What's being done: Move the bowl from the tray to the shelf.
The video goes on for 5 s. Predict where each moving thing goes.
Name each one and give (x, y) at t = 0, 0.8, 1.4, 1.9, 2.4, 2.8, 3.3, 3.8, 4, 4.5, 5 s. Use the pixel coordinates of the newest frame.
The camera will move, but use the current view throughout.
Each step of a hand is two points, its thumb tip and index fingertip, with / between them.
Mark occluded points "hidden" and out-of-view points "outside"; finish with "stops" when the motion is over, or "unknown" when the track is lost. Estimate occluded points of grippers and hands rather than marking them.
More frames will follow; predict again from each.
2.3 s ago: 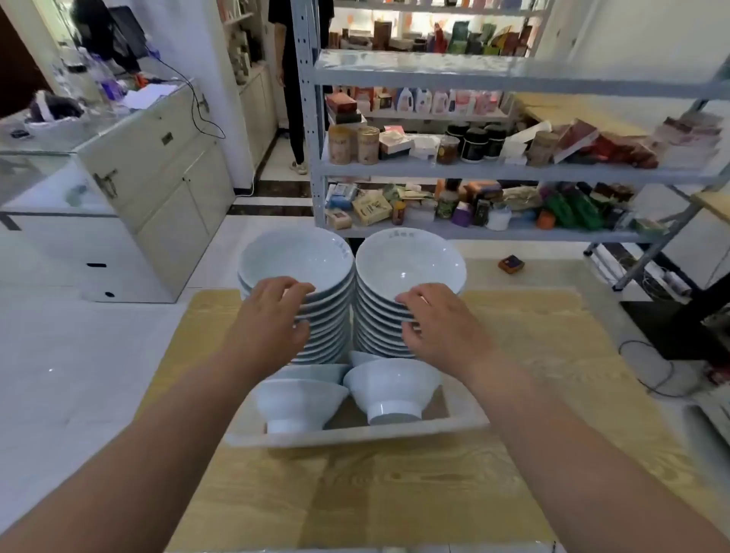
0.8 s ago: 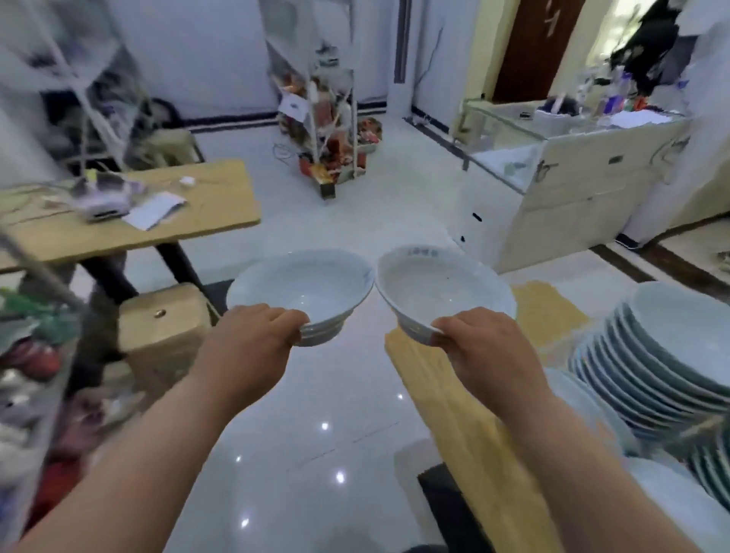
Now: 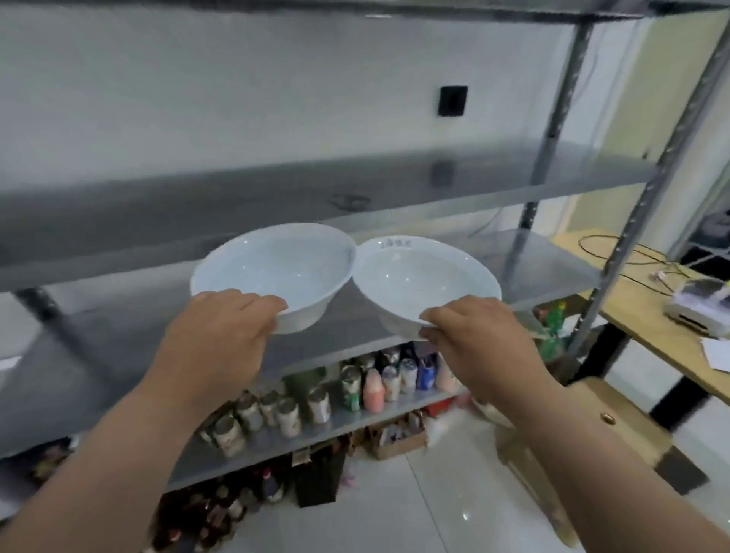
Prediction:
wide white ceramic bowl: (275, 274) outside outside outside outside outside stops
white bowl with blue lettering: (425, 284) (175, 187) (89, 170) (85, 163) (92, 162) stops
left hand: (260, 322)/(276, 313) outside outside outside outside outside (194, 321)/(212, 302) (437, 478)/(454, 463) (524, 528)/(550, 526) outside unknown
right hand: (423, 331)/(423, 326) (176, 208)/(179, 209) (60, 185)/(79, 182) (43, 165)/(76, 175) (49, 163)/(81, 171) (57, 178)/(54, 147) (268, 323)/(261, 316) outside/(502, 538) outside outside unknown

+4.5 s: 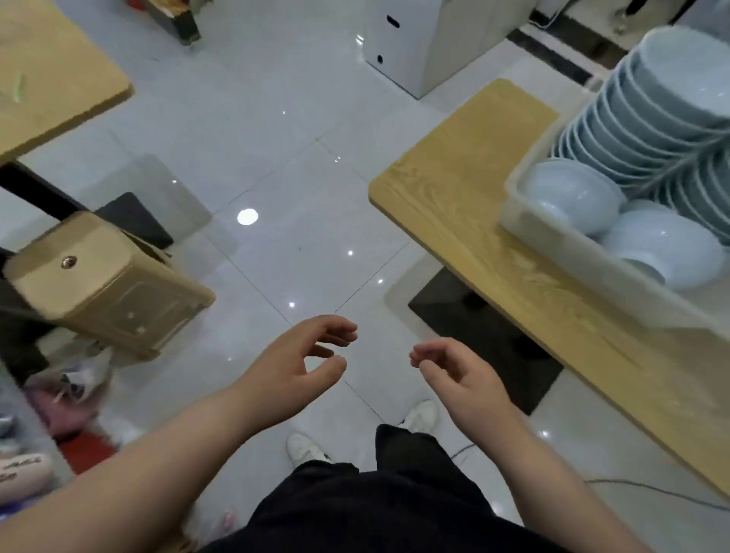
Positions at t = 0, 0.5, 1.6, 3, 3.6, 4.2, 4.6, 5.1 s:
wide white ceramic bowl: (691, 73) (691, 73) (698, 74) (138, 460) hidden hidden hidden hidden
white ceramic bowl: hidden outside outside (324, 289) hidden hidden hidden hidden
left hand: (340, 356)/(357, 328) (534, 322)/(553, 305) (680, 115)/(689, 118) outside/(223, 532) unknown
right hand: (423, 363)/(414, 350) (597, 361)/(594, 350) outside (369, 299)/(352, 303) unknown

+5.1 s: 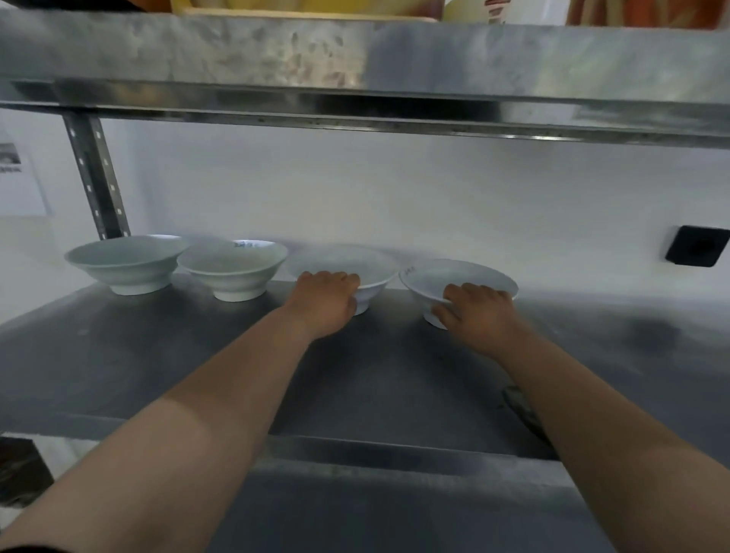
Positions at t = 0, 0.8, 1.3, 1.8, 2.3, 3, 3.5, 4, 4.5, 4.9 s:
left hand: (351, 295)/(349, 284) (347, 287)/(347, 282) (375, 292)/(383, 253) outside unknown
right hand: (440, 305)/(451, 298) (430, 286)/(440, 291) (456, 302)/(452, 279) outside unknown

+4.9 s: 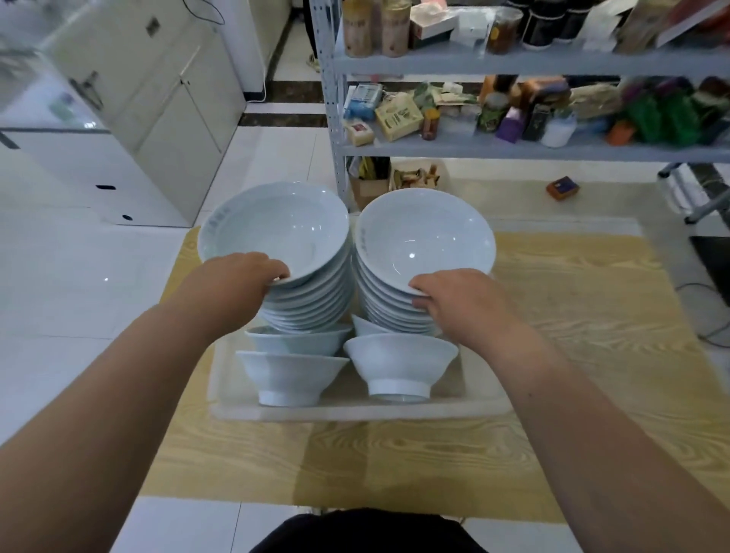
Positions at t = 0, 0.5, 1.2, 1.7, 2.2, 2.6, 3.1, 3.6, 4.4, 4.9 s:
wide white bowl with lettering: (274, 233) (207, 234) outside hidden hidden hidden hidden hidden hidden hidden
white ceramic bowl: (425, 241) (399, 210) outside hidden hidden hidden hidden hidden hidden hidden
left hand: (255, 280)/(286, 276) (171, 314)/(203, 293) outside unknown
right hand: (417, 292)/(416, 293) (415, 273)/(402, 262) outside unknown

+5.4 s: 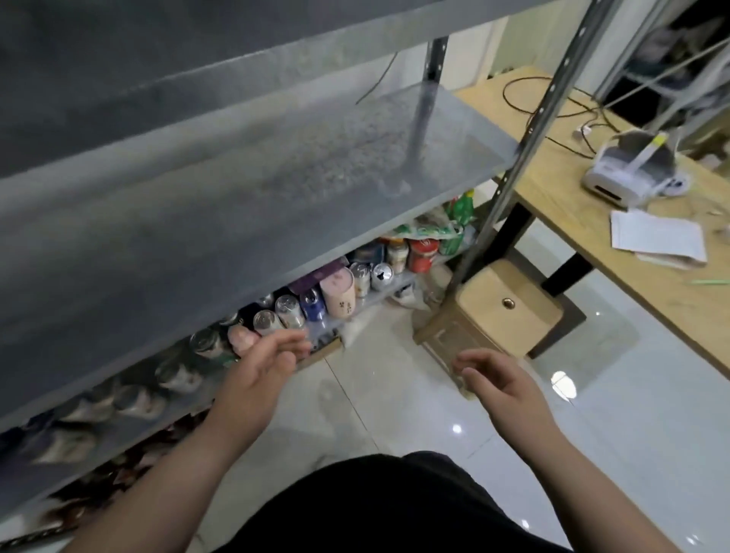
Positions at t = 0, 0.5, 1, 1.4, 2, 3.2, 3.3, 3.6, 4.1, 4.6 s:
left hand: (292, 357)/(307, 341) (419, 435)/(435, 423) outside outside unknown
right hand: (464, 372)/(455, 362) outside/(540, 547) outside outside unknown

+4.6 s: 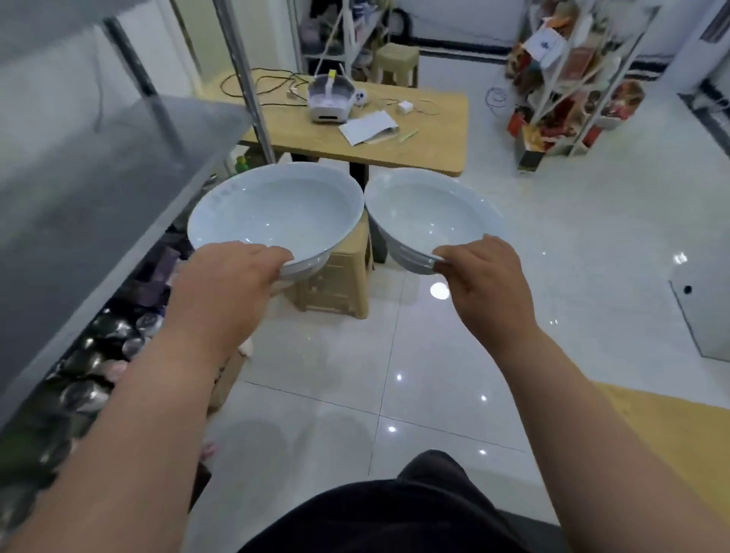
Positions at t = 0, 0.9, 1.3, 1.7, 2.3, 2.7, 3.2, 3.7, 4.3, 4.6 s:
wide white bowl with lettering: (276, 219) outside outside outside outside outside outside outside outside hidden
white ceramic bowl: (433, 218) outside outside outside outside outside outside outside outside hidden
left hand: (259, 277)/(278, 269) (40, 29)/(53, 13) outside outside outside outside outside outside (158, 63)/(149, 49) (227, 180)/(222, 173)
right hand: (449, 263)/(440, 261) outside outside outside outside outside outside outside (233, 65)/(221, 56) (301, 178)/(292, 173)

